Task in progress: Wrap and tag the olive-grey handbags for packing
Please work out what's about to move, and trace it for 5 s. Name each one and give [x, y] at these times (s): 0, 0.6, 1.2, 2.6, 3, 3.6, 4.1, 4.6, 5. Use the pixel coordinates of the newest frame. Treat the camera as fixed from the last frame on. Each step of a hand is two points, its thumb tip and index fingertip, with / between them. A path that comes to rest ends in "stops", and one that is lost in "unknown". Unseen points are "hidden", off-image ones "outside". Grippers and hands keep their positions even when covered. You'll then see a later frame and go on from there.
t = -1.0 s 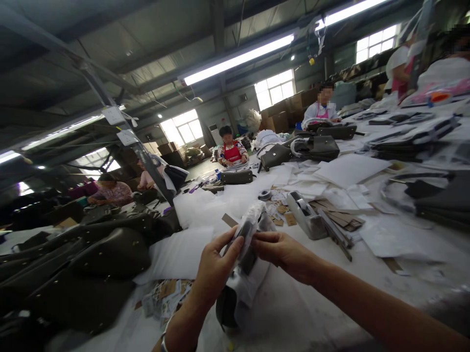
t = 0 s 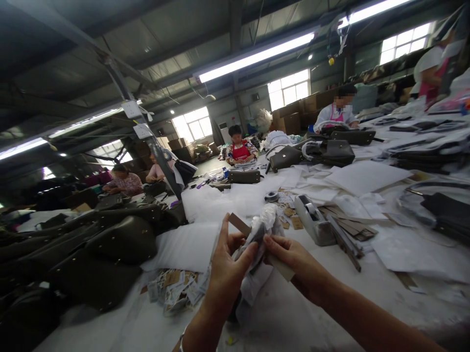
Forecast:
foam-wrapped olive-grey handbag: [255, 266] [263, 251] [267, 247] [255, 251] [255, 249] [256, 259] [250, 263] [252, 263] [258, 259]
grey-brown paper strip: [261, 246] [253, 243] [253, 254] [240, 242] [242, 244] [242, 242] [244, 242] [241, 246] [246, 251]
piece of clear tape: hidden hidden hidden hidden [325, 228] [322, 232] [252, 250] [246, 250] [249, 254]
left hand: [255, 241]/[231, 218] [256, 247]/[255, 240] [244, 258]/[250, 234] [242, 244]/[233, 234] [243, 244]/[234, 234] [243, 244]/[234, 233] [247, 249]/[238, 234] [244, 250]/[237, 240] [248, 255]/[241, 246]
right hand: [265, 237]/[255, 247] [261, 246]/[251, 241] [252, 248]/[250, 245] [316, 202]/[317, 213] [328, 229]/[328, 231] [321, 232]/[323, 233] [253, 254]/[255, 259] [245, 253]/[249, 263] [250, 261]/[243, 254]

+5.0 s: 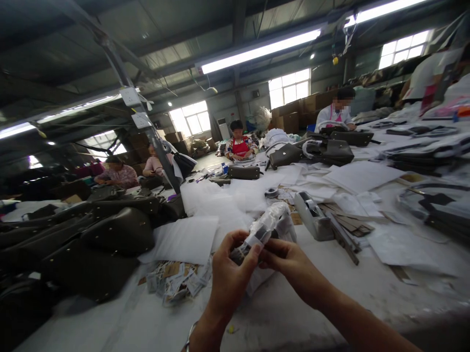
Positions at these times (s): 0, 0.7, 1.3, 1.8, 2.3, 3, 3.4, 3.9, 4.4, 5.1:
foam-wrapped olive-grey handbag: [266, 249] [270, 248] hidden hidden [293, 274] stops
grey-brown paper strip: [254, 242] [256, 244] hidden hidden [285, 226] stops
brown hang tag with string: hidden hidden hidden [213, 262] [219, 233] [261, 220] [288, 232] [282, 218] [282, 237] [268, 239]
left hand: [257, 245]/[248, 237] [259, 247]/[252, 241] [231, 273]/[230, 260] [213, 262]/[210, 265] [208, 224]/[208, 225] [232, 200]/[239, 187] [236, 202]/[246, 196] [242, 200]/[249, 194] [242, 199]/[250, 196] [249, 197]/[257, 194]

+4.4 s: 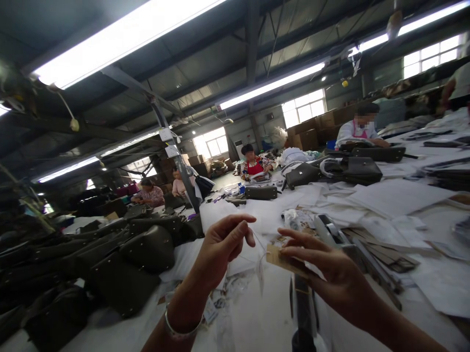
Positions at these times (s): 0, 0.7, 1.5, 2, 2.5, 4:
foam-wrapped olive-grey handbag: [304, 301] [304, 301] [304, 301] [304, 301] [305, 321] [299, 314]
brown hang tag with string: [283, 259] [272, 261] [257, 301] [385, 341] outside [299, 321]
left hand: [247, 222]/[255, 220] [254, 221]/[261, 218] [259, 223]/[266, 210] [284, 269]/[288, 262] [318, 325]/[314, 316] [306, 329]/[299, 308]
right hand: [296, 268]/[282, 251] [274, 262]/[274, 259] [281, 289]/[281, 237] [346, 296]/[340, 306] [305, 311]/[307, 332] [311, 330]/[300, 317]

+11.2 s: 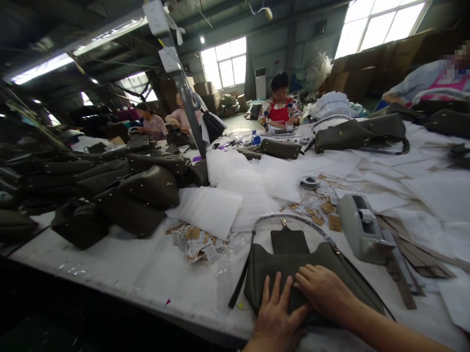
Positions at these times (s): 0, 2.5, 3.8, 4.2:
olive-grey handbag with gold clasp: [305, 279] [305, 283] [298, 270] [303, 273]
white foam sheet: [278, 179] [273, 175] [300, 277] [307, 275]
left hand: [311, 334]/[314, 301] [302, 321]/[311, 301] [296, 328]/[305, 305] [310, 293]/[308, 269]
right hand: [302, 283]/[301, 288] [282, 196]/[276, 196] [312, 299]/[294, 274] [315, 301]/[296, 271]

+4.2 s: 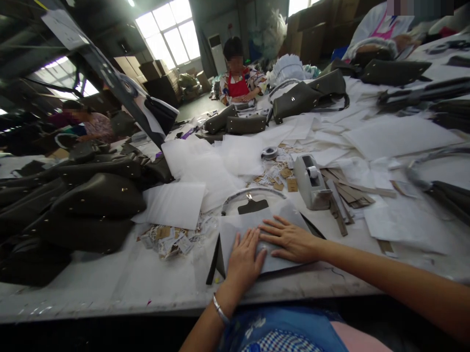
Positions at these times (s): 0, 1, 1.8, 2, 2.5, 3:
olive-grey handbag with gold clasp: [263, 237] [263, 238] [266, 240] [266, 239] [262, 230] [259, 227]
left hand: [269, 252]/[267, 232] [264, 264]/[263, 240] [261, 272]/[265, 253] [261, 271]/[264, 251] [248, 244]/[253, 233] [256, 233]/[247, 230]
right hand: [274, 257]/[258, 237] [277, 255]/[269, 254] [280, 252]/[265, 249] [283, 255]/[267, 250] [279, 231]/[267, 224] [270, 226]/[270, 221]

